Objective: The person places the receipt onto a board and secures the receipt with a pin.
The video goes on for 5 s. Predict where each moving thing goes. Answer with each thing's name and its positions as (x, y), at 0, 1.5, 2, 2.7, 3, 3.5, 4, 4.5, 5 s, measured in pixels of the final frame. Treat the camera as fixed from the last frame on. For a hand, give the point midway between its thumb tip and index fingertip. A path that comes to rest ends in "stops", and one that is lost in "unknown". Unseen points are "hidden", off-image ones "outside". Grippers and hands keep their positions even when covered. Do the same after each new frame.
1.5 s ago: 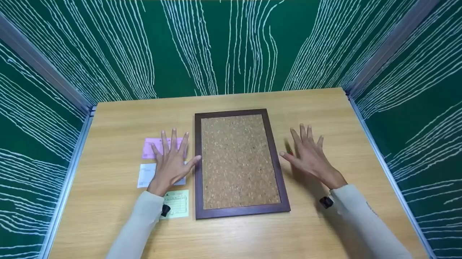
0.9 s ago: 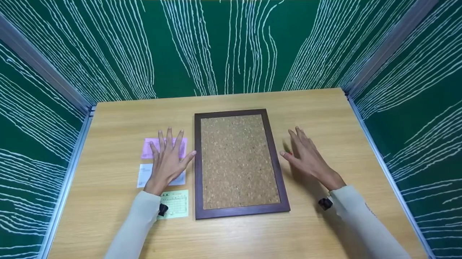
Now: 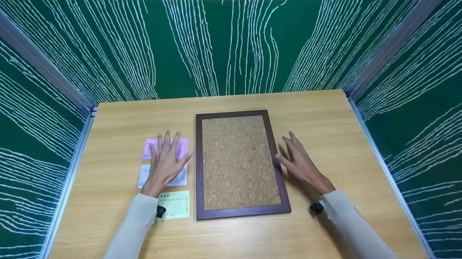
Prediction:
left hand: (195, 141) (185, 142) (177, 141) (166, 142) (162, 141) (156, 140) stops

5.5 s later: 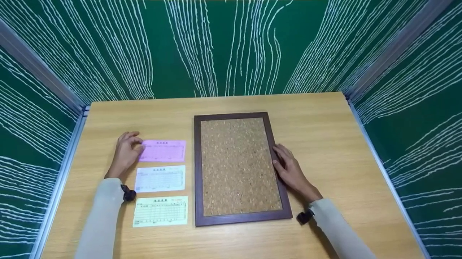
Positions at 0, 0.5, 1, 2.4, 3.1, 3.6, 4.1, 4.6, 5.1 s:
pink paper receipt: (162, 151) (162, 151) (159, 149) (155, 146) (155, 142) (155, 139) (158, 140) (161, 140) (165, 140)
left hand: (152, 143) (151, 143) (149, 140) (144, 138) (143, 137) (142, 135) (145, 136) (148, 136) (152, 136)
right hand: (282, 152) (282, 152) (282, 152) (283, 152) (282, 151) (283, 152) (282, 151) (279, 147) (273, 143)

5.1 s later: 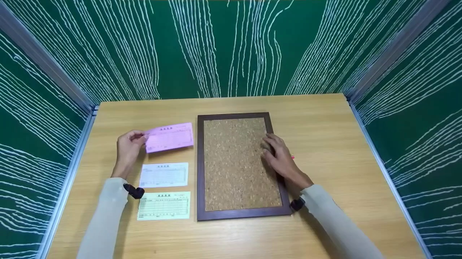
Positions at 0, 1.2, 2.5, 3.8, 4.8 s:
pink paper receipt: (169, 137) (184, 136) (201, 139) (223, 137) (232, 136)
left hand: (157, 134) (171, 132) (188, 133) (211, 130) (219, 131)
right hand: (273, 142) (251, 142) (235, 140) (255, 141) (262, 141)

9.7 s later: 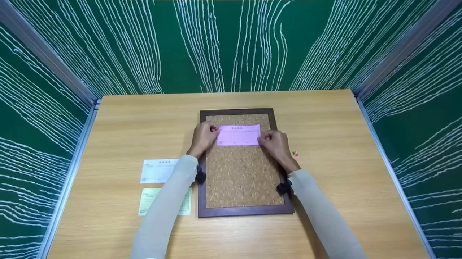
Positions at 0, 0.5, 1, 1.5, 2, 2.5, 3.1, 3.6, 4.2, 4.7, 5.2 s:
right hand: (270, 138) (271, 139) (270, 139) (271, 138) (271, 138) (271, 138) (275, 139) (285, 140) (294, 141) (298, 142) (301, 142)

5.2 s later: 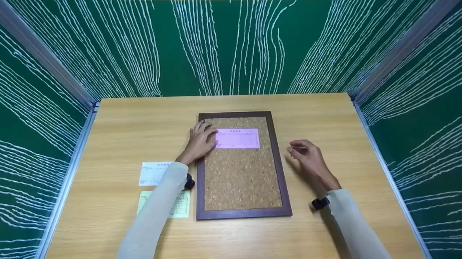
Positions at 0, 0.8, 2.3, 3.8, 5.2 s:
small white push pin: hidden hidden hidden (276, 140) (262, 133)
right hand: (299, 145) (301, 150) (300, 154) (285, 138) (271, 131)

